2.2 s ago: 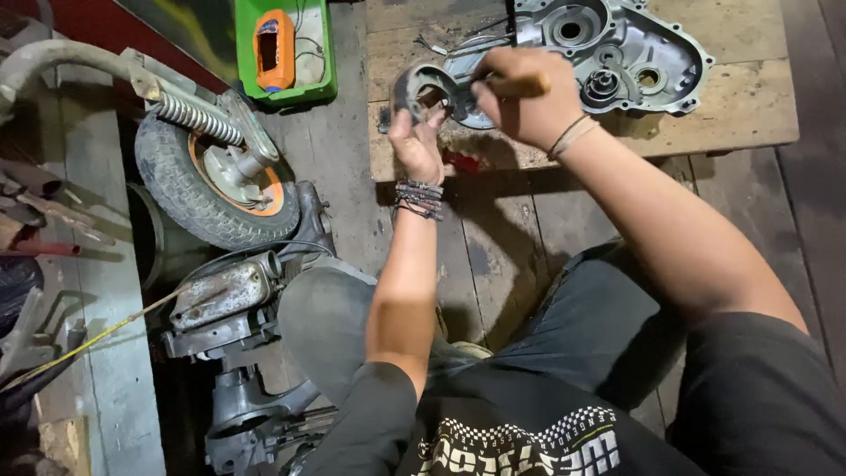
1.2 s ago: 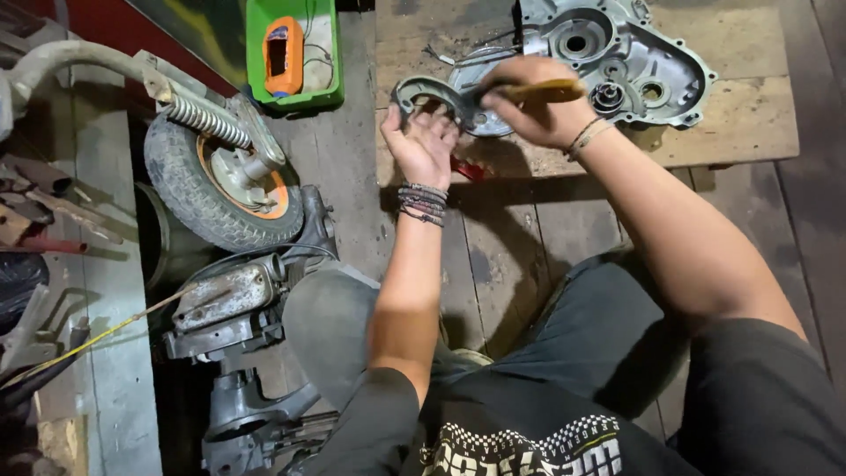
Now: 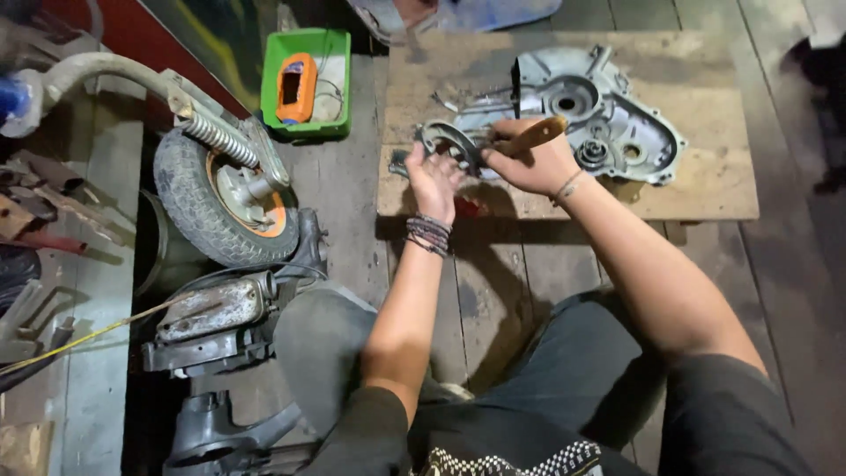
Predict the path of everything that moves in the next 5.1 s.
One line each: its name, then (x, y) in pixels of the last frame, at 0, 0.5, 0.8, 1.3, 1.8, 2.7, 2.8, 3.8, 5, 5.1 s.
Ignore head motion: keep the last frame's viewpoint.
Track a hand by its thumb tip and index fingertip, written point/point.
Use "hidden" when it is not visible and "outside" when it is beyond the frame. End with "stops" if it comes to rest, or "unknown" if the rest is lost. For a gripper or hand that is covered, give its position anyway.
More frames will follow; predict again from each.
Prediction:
curved metal brake shoe: (451, 134) (452, 135) (447, 130) (442, 124) (453, 124) (427, 121) (426, 119) (441, 133) (442, 129) (434, 126)
wooden-handled paintbrush: (518, 143) (514, 147) (531, 137) (548, 133) (530, 136) (540, 117) (562, 111) (500, 157) (538, 119) (550, 111)
left hand: (414, 138)/(439, 153) (422, 139)/(439, 146) (412, 141)/(434, 155) (402, 152)/(425, 149) (411, 149)/(429, 146) (384, 160)/(408, 174) (382, 161)/(410, 157) (408, 147)/(431, 149) (399, 155)/(432, 155) (391, 156)/(422, 161)
right hand: (489, 149)/(499, 149) (477, 143)/(480, 132) (494, 146)/(500, 142) (507, 137)/(510, 128) (493, 136)/(488, 115) (511, 130)/(512, 136) (521, 114)/(517, 113) (477, 156)/(474, 151) (502, 140)/(503, 138) (523, 124)/(526, 117)

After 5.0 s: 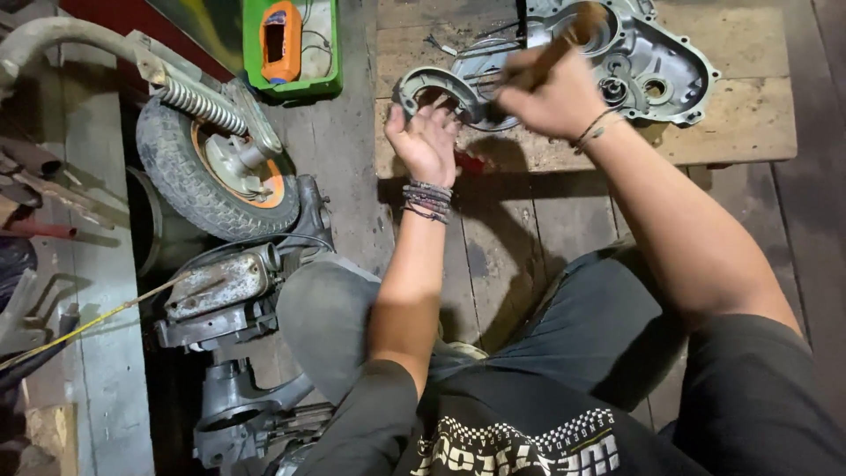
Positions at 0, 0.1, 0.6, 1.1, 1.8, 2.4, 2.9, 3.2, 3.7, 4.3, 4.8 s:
curved metal brake shoe: (436, 78) (427, 75) (421, 74) (425, 70) (422, 75) (415, 74) (405, 72) stops
wooden-handled paintbrush: (545, 63) (560, 53) (542, 79) (534, 90) (533, 85) (512, 97) (554, 53) (527, 90) (511, 108) (563, 64) (552, 77)
left hand: (389, 111)/(426, 109) (380, 112)/(415, 116) (373, 116)/(414, 108) (390, 121)/(402, 127) (383, 126)/(405, 121) (375, 119)/(407, 112) (354, 128)/(395, 111) (354, 125)/(395, 124) (352, 122)/(393, 114) (352, 125)/(393, 114) (348, 123)/(393, 107)
right hand: (504, 90)/(505, 88) (528, 70)/(531, 61) (489, 94)/(481, 84) (489, 80)/(495, 70) (492, 78)/(498, 69) (477, 101)/(477, 85) (522, 68)/(518, 71) (479, 102)/(478, 87) (469, 116)/(465, 96) (508, 81)/(512, 72) (504, 87)/(505, 75)

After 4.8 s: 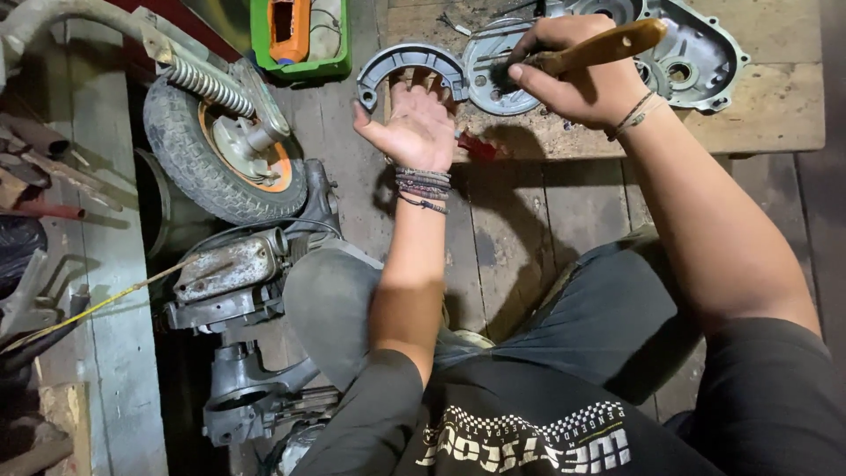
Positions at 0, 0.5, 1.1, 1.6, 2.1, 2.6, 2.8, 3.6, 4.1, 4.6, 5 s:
curved metal brake shoe: (411, 56) (383, 54) (430, 63) (420, 53) (436, 61) (458, 66) (458, 69) (465, 71) (450, 61) (472, 60) (469, 120)
wooden-handled paintbrush: (571, 58) (572, 46) (513, 107) (555, 56) (522, 78) (570, 33) (565, 35) (564, 34) (546, 66) (572, 23) (594, 11)
left hand: (355, 106)/(402, 90) (335, 107)/(378, 69) (394, 93)/(443, 66) (369, 97)/(411, 92) (382, 82)/(426, 91) (430, 70)/(448, 60) (445, 70)/(457, 70) (464, 74)/(463, 62) (453, 73)/(449, 57) (464, 50)/(458, 56) (461, 108)/(463, 119)
right hand: (519, 69)/(521, 56) (527, 52)/(532, 42) (458, 86)/(473, 54) (511, 65)/(522, 57) (492, 80)/(489, 46) (527, 46)/(535, 28) (526, 49)/(528, 49) (525, 39)/(531, 39) (506, 90)/(504, 74) (526, 45)/(545, 48) outside/(555, 2)

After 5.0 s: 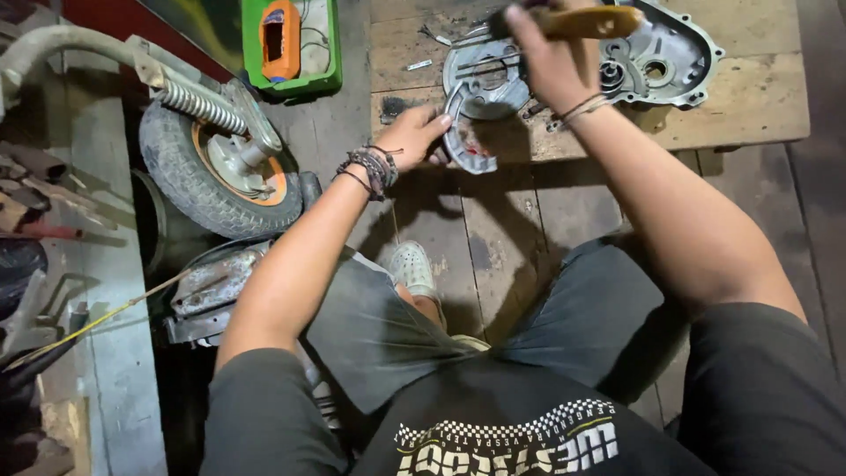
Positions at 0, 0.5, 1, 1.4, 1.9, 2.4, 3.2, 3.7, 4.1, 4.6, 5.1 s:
curved metal brake shoe: (453, 132) (443, 134) (445, 129) (445, 127) (443, 127) (441, 124) (435, 118) (428, 100) (424, 87) (422, 69) (417, 77)
wooden-handled paintbrush: (560, 24) (520, 71) (509, 95) (533, 51) (535, 48) (498, 79) (528, 68) (512, 104) (512, 93) (492, 94) (506, 82)
left hand: (445, 122)/(448, 132) (434, 117)/(434, 137) (436, 103)/(427, 132) (435, 99)/(431, 124) (436, 105)/(433, 111) (431, 97)/(430, 114) (424, 95)/(416, 107) (417, 83)/(416, 82) (415, 82)/(414, 76) (412, 75)/(417, 68) (409, 82)/(408, 78)
right hand: (511, 12)/(524, 18) (485, 83)/(485, 79) (481, 98)/(479, 80) (514, 58)/(510, 43) (490, 55)/(495, 49) (470, 83)/(478, 73) (514, 69)/(507, 48) (467, 123)/(464, 114) (491, 105)/(478, 96) (450, 93)/(452, 94) (478, 103)/(490, 104)

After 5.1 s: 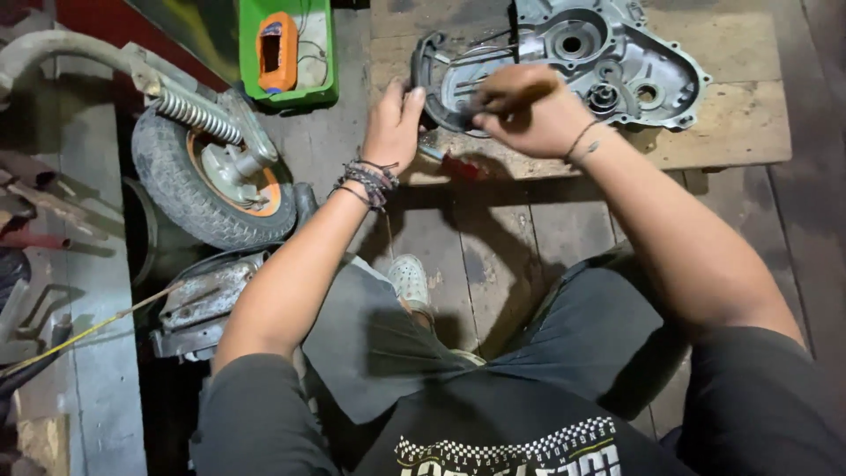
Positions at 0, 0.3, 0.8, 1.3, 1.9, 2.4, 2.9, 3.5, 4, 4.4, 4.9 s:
curved metal brake shoe: (426, 90) (436, 88) (449, 127) (450, 140) (441, 132) (450, 132) (438, 123) (453, 130) (441, 130) (446, 134) (440, 108)
wooden-handled paintbrush: (513, 98) (514, 102) (555, 61) (509, 126) (529, 94) (515, 112) (583, 51) (538, 83) (568, 56) (541, 98) (514, 138)
left hand: (418, 94)/(417, 90) (426, 96)/(426, 93) (439, 115)/(439, 112) (440, 117)/(438, 121) (433, 116)/(423, 131) (442, 116)/(433, 119) (432, 115)/(430, 98) (448, 116)/(443, 104) (432, 120)/(425, 107) (439, 120)/(429, 121) (427, 102)/(424, 102)
right hand: (485, 117)/(497, 118) (472, 119)/(477, 107) (501, 55)/(504, 45) (467, 131)/(464, 119) (496, 90)/(494, 79) (494, 109)/(480, 99) (547, 57)/(550, 52) (500, 91)/(499, 85) (525, 69)/(522, 69) (488, 106)/(488, 101) (473, 164)/(467, 155)

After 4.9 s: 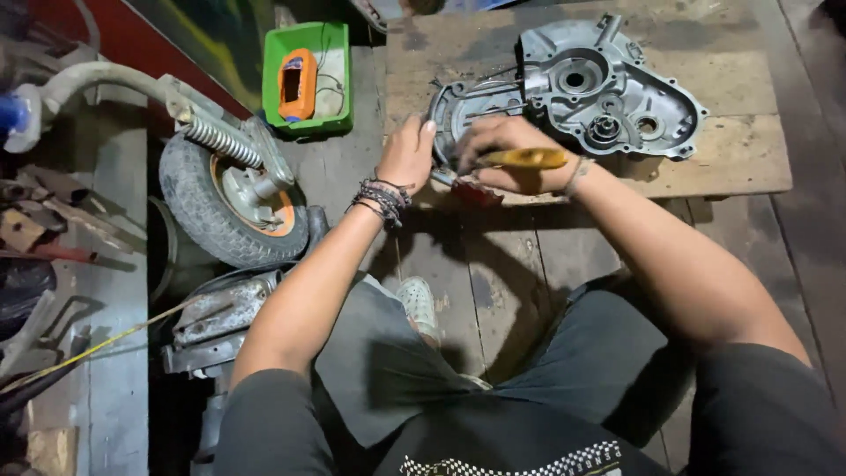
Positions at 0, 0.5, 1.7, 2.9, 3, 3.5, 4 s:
curved metal brake shoe: (440, 132) (437, 126) (449, 150) (440, 143) (444, 143) (452, 137) (449, 143)
wooden-handled paintbrush: (510, 159) (531, 109) (495, 142) (560, 77) (553, 84) (537, 103) (571, 69)
left hand: (428, 126)/(425, 127) (429, 121)/(424, 125) (443, 136)/(436, 139) (434, 136)/(425, 138) (437, 134)/(429, 129) (449, 130)/(441, 121) (441, 134)/(435, 132)
right hand: (472, 183)/(467, 174) (478, 121)/(493, 128) (468, 150)/(463, 137) (524, 83)/(525, 80) (506, 88)/(507, 84) (485, 114)/(485, 110) (525, 76)/(524, 75)

